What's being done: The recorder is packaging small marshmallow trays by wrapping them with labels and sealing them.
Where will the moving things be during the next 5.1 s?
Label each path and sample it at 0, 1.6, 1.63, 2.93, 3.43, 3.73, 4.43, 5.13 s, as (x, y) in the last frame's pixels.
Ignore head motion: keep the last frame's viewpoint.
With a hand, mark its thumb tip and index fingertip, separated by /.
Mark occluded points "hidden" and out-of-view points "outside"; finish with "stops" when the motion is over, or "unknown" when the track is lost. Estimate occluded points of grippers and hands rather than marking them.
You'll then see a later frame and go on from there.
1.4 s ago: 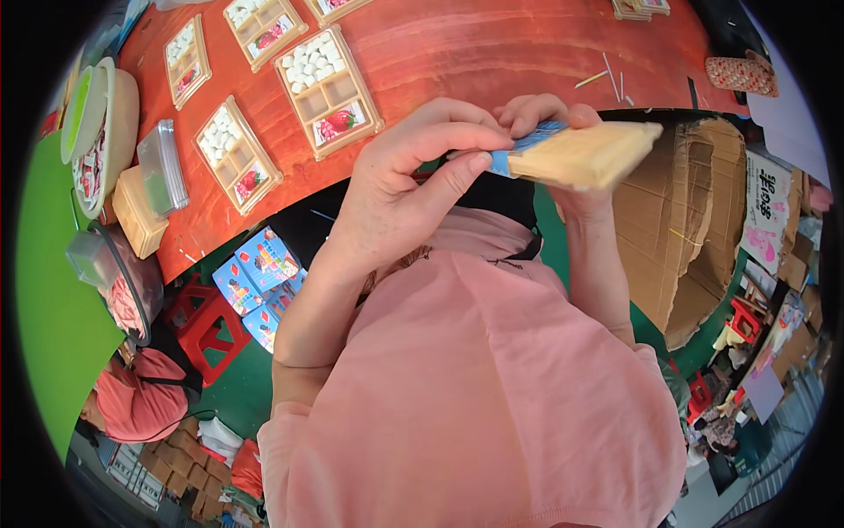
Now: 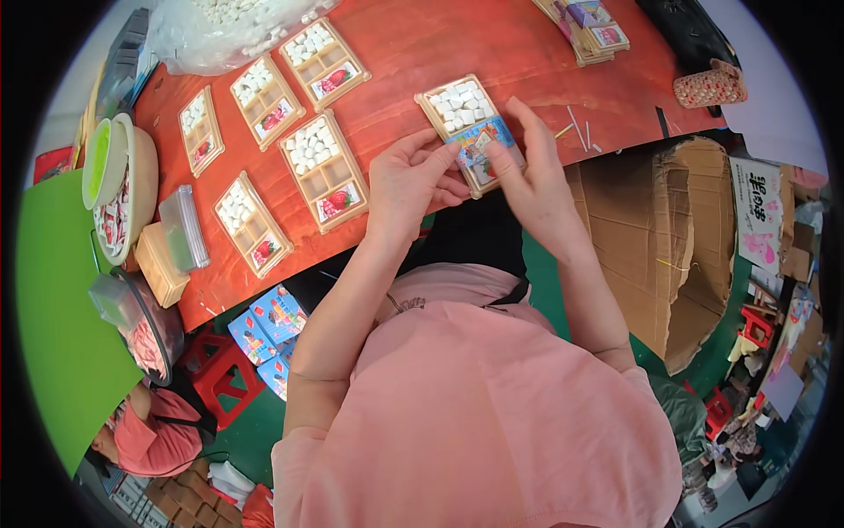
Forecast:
marshmallow tray: (470, 133) (622, 9) stops
label sheet with yellow backing: hidden outside outside outside outside outside (513, 59) (486, 115)
left hand: (451, 142)/(451, 138) (339, 222)/(335, 209) (339, 221)/(334, 208) (297, 251)/(285, 239) (193, 197)/(189, 189) (339, 11)/(347, 9) (435, 23)/(439, 20) (415, 47)/(419, 39)
right hand: (498, 142)/(514, 103) (613, 39)/outside (618, 40)/(638, 0) (334, 72)/(328, 49) outside outside (509, 174)/(517, 144) (439, 49)/(440, 42)

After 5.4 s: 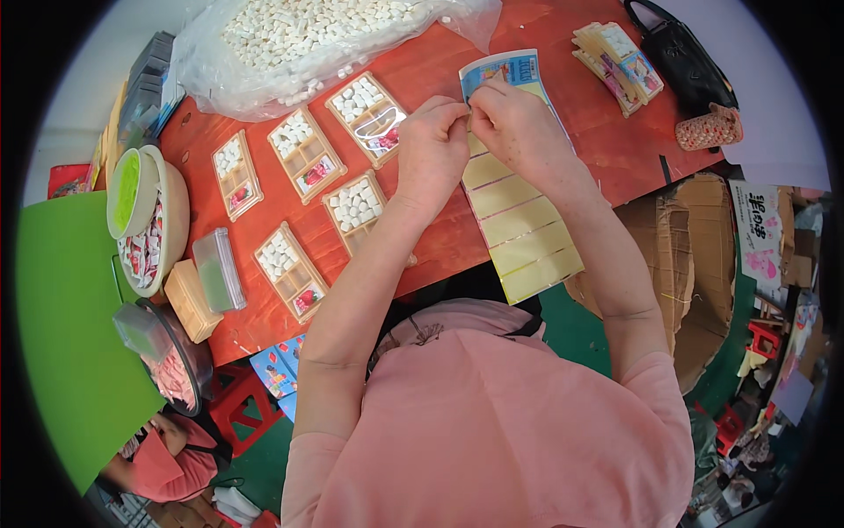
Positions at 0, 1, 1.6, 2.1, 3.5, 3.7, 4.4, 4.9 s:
marshmallow tray: (372, 117) (372, 117) (372, 117) (372, 117) (372, 117) (372, 117) (409, 145) (428, 145)
label sheet with yellow backing: (517, 182) (519, 161) (524, 119) (539, 113) stops
blue label strip: (501, 74) (529, 59) (727, 160) (362, 158) (398, 129) (399, 128) (411, 143) (427, 143)
left hand: (462, 119)/(467, 110) (448, 91)/(455, 100) (461, 47)/(439, 35) (322, 188)/(341, 180) (366, 150)/(381, 151) (367, 151)/(383, 153) (386, 151)/(397, 155) (409, 145)/(414, 153)
right hand: (479, 114)/(481, 109) (549, 77)/(551, 77) (723, 193)/(727, 193) (419, 160)/(411, 145) (431, 103)/(432, 70) (430, 102)/(429, 73) (440, 128)/(451, 118) (457, 132)/(466, 124)

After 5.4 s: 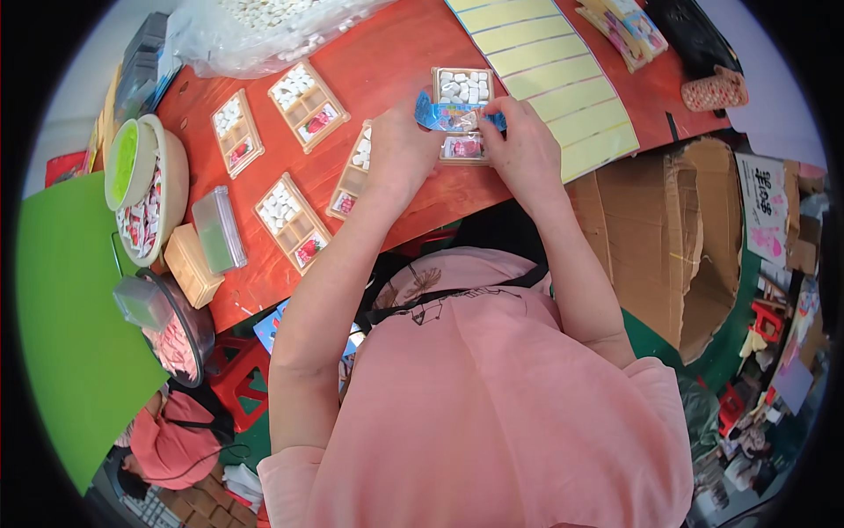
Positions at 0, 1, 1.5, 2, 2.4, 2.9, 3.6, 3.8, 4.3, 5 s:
marshmallow tray: (463, 116) (494, 202) (495, 209) (454, 198) (466, 282) (480, 282) (469, 258) (472, 260) (484, 251) (433, 94)
blue label strip: (459, 117) (492, 201) (506, 207) (475, 205) (488, 259) (481, 265) (460, 243) (457, 245) (468, 228) (447, 106)
left hand: (443, 128)/(431, 115) (449, 189)/(466, 208) (475, 200)/(486, 205) (451, 219)/(453, 202) (452, 281)/(457, 260) (470, 283)/(476, 262) (455, 259)/(455, 235) (457, 262)/(457, 240) (463, 250)/(459, 224) (422, 102)/(439, 100)
right hand: (485, 122)/(494, 112) (520, 206)/(530, 181) (519, 211)/(529, 180) (505, 205)/(526, 159) (529, 246)/(514, 247) (503, 265)/(494, 253) (505, 258)/(473, 238) (492, 270)/(468, 244) (486, 246)/(476, 224) (442, 146)/(459, 67)

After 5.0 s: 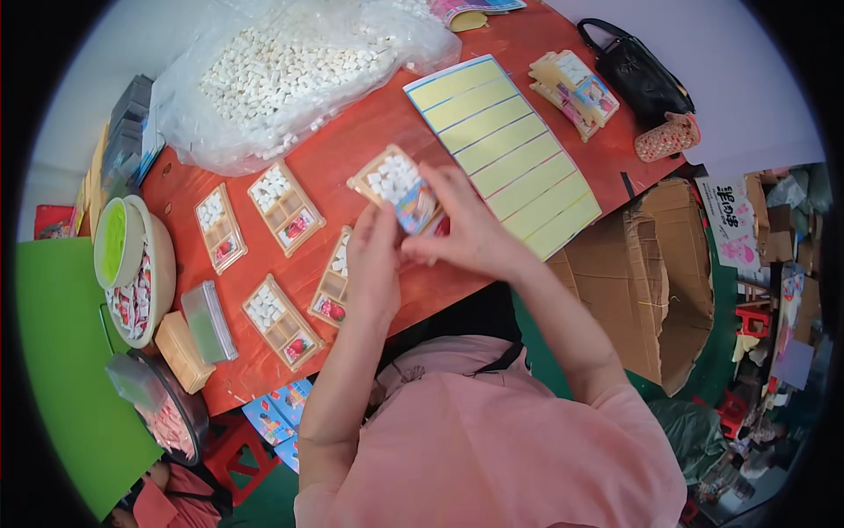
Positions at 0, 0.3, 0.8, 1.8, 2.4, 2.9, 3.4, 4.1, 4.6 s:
marshmallow tray: (402, 195) (371, 113) (385, 148) stops
marshmallow tray: (340, 279) (340, 279) (360, 269) stops
label sheet with yellow backing: (504, 156) (504, 156) (505, 163) (546, 236) (527, 203) (504, 202) (494, 213) (487, 207) (483, 205)
blue label strip: (415, 207) (376, 123) (383, 140) stops
blue label strip: hidden hidden hidden hidden (512, 271) (494, 255) (498, 261) (494, 256) (493, 256)
left hand: (392, 205)/(408, 198) (353, 252)/(342, 228) (389, 287)/(348, 266) (462, 193)/(438, 168) (454, 241)/(463, 246) (452, 269)/(452, 259) stops
right hand: (413, 246)/(424, 164) (378, 149)/(386, 101) (557, 231)/(551, 199) (641, 305)/(635, 298) (531, 71)/(517, 49) (486, 257)/(488, 251) (461, 270)/(464, 268) (460, 266)/(465, 264) (452, 265)/(458, 263)

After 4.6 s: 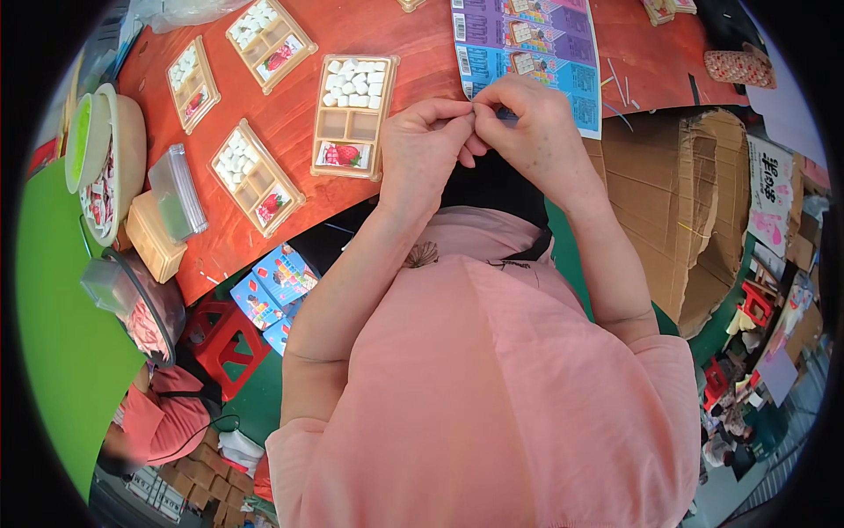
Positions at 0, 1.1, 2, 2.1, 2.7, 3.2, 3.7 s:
marshmallow tray: (352, 116) (352, 116) (352, 116) (352, 116) (359, 113) (401, 150) (387, 182)
label sheet with yellow backing: (527, 44) (535, 28) stops
blue label strip: (534, 107) (774, 189) (352, 121) (352, 119) (358, 119) (397, 161) (390, 196)
left hand: (473, 112)/(477, 108) (513, 139)/(514, 89) (298, 114)/(297, 102) (297, 110)/(292, 97) (312, 105)/(307, 102) (348, 193)/(331, 175) (377, 208)/(394, 203)
right hand: (480, 108)/(488, 108) (780, 219)/(789, 202) (408, 123)/(407, 101) (405, 119)/(405, 100) (409, 134)/(378, 117) (468, 165)/(422, 154) (452, 184)/(417, 173)

